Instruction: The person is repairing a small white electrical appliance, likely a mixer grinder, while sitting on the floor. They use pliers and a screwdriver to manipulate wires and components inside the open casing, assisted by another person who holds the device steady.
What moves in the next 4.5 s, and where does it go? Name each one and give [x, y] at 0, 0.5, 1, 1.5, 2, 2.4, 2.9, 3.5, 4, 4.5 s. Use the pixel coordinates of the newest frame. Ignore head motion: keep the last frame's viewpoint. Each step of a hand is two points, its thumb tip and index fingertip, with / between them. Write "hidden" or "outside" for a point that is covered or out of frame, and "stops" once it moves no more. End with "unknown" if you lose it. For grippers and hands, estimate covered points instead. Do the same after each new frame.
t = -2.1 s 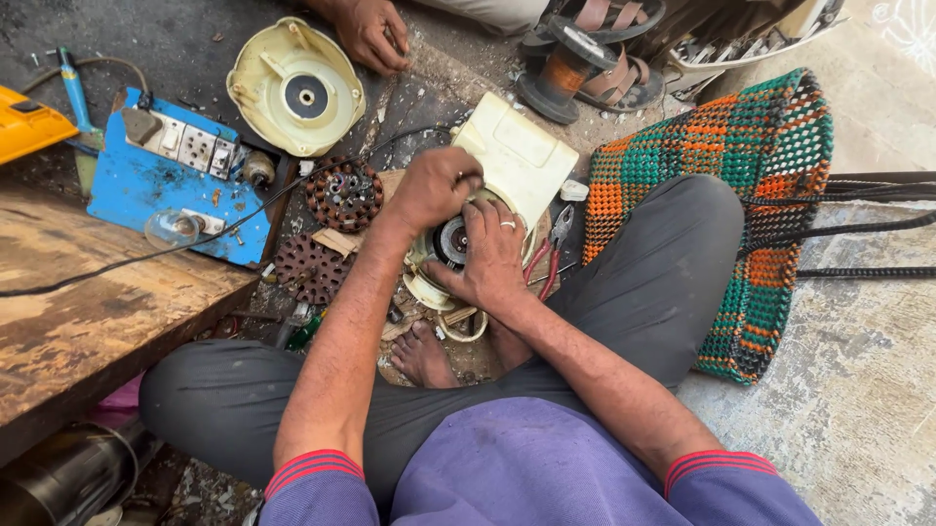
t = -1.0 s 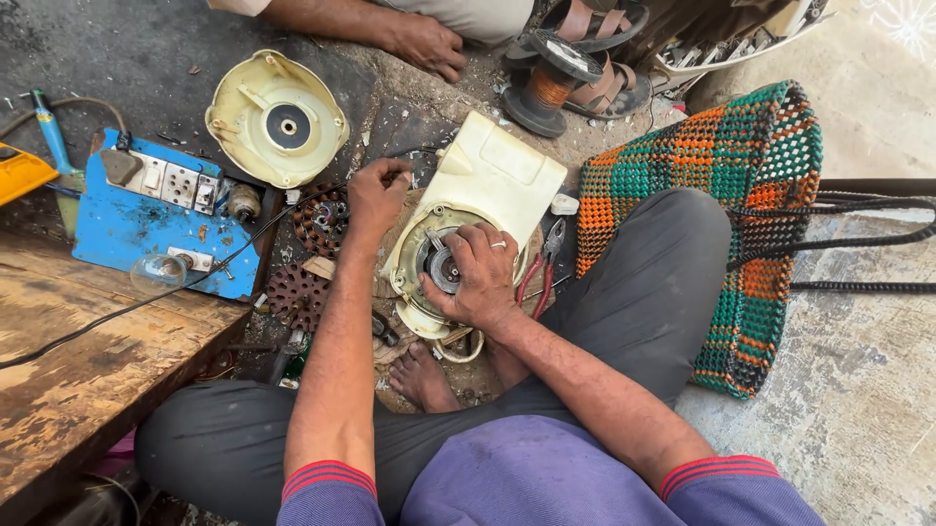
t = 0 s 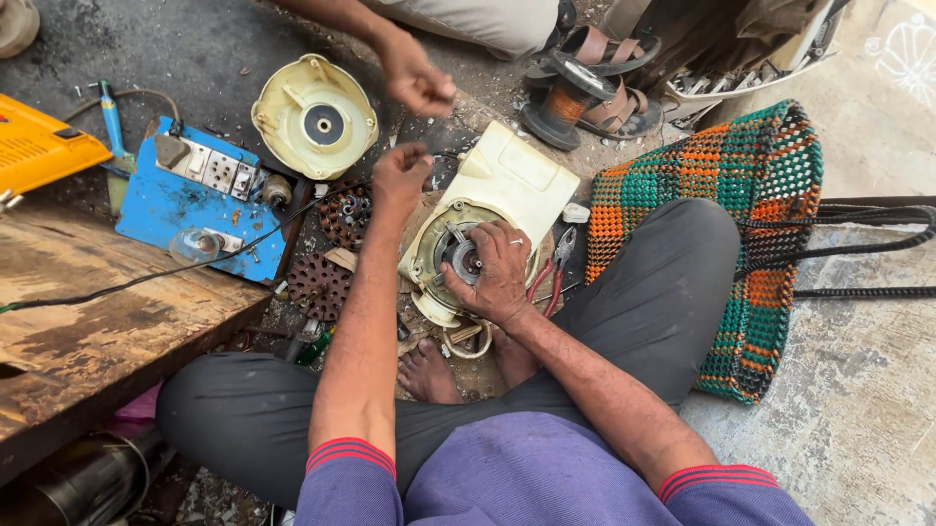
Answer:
left hand: [429, 159]/[424, 148] [414, 155]/[412, 139] [393, 172]/[389, 162] [433, 220]/[442, 214] [449, 225]/[451, 215] [448, 219]/[446, 213] [444, 217]/[457, 215] [391, 206]/[396, 186] [376, 223]/[367, 209] [321, 168]/[327, 170]

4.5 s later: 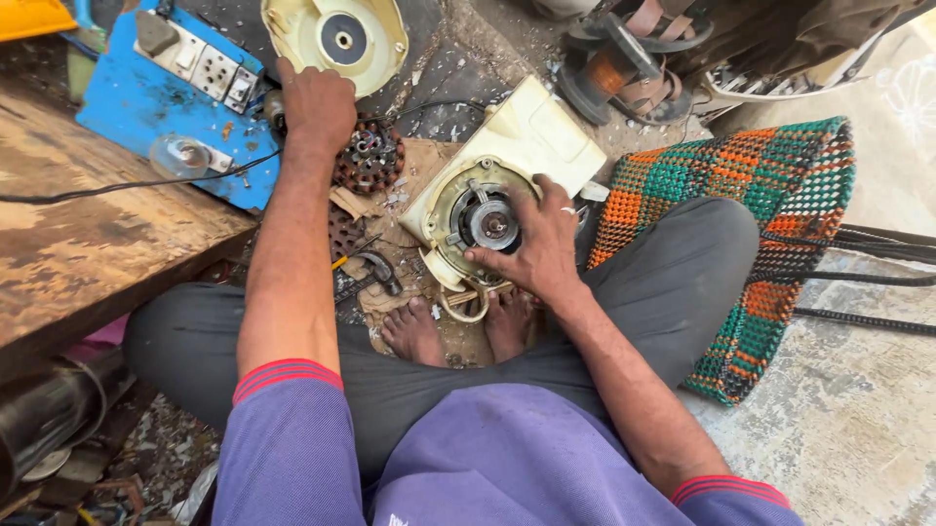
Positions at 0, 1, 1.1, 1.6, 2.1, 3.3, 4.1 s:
cream round mixer top cover: [336, 35] [511, 248] [509, 243] [500, 271] [495, 267] [489, 250] [447, 287]
left hand: [337, 93]/[342, 96] [427, 206]/[442, 197] [427, 201]/[439, 195] [456, 243]/[440, 209] [458, 246]/[436, 207] [452, 236]/[430, 220] [401, 217]/[393, 227]
right hand: [467, 255]/[516, 189] [552, 254]/[586, 216] [551, 253]/[585, 215] [536, 263]/[567, 223] [526, 248]/[554, 212] [467, 233]/[503, 184] [427, 295]/[444, 198]

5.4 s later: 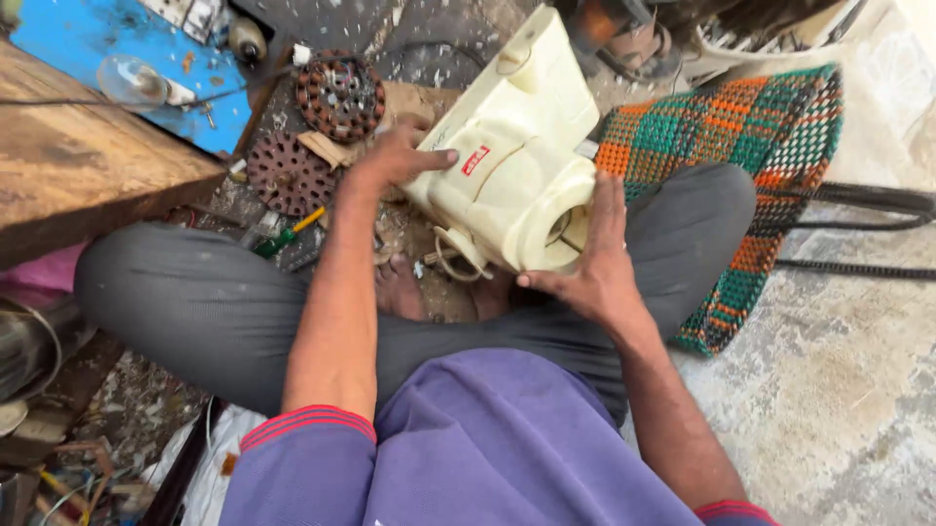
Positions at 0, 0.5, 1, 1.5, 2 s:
cream round mixer top cover: [551, 224] [549, 230] [605, 198] [527, 148] [633, 140]
cream mixer grinder body with motor: [494, 146] [489, 156] [509, 110] [523, 72] [499, 114]
left hand: [451, 168]/[428, 141] [456, 171]/[462, 156] [477, 150]/[477, 100] [517, 73]/[517, 28] [468, 128]/[467, 83]
right hand: [518, 285]/[610, 177] [518, 286]/[618, 192] [585, 213]/[680, 161] [617, 123]/[542, 73] [574, 182]/[702, 87]

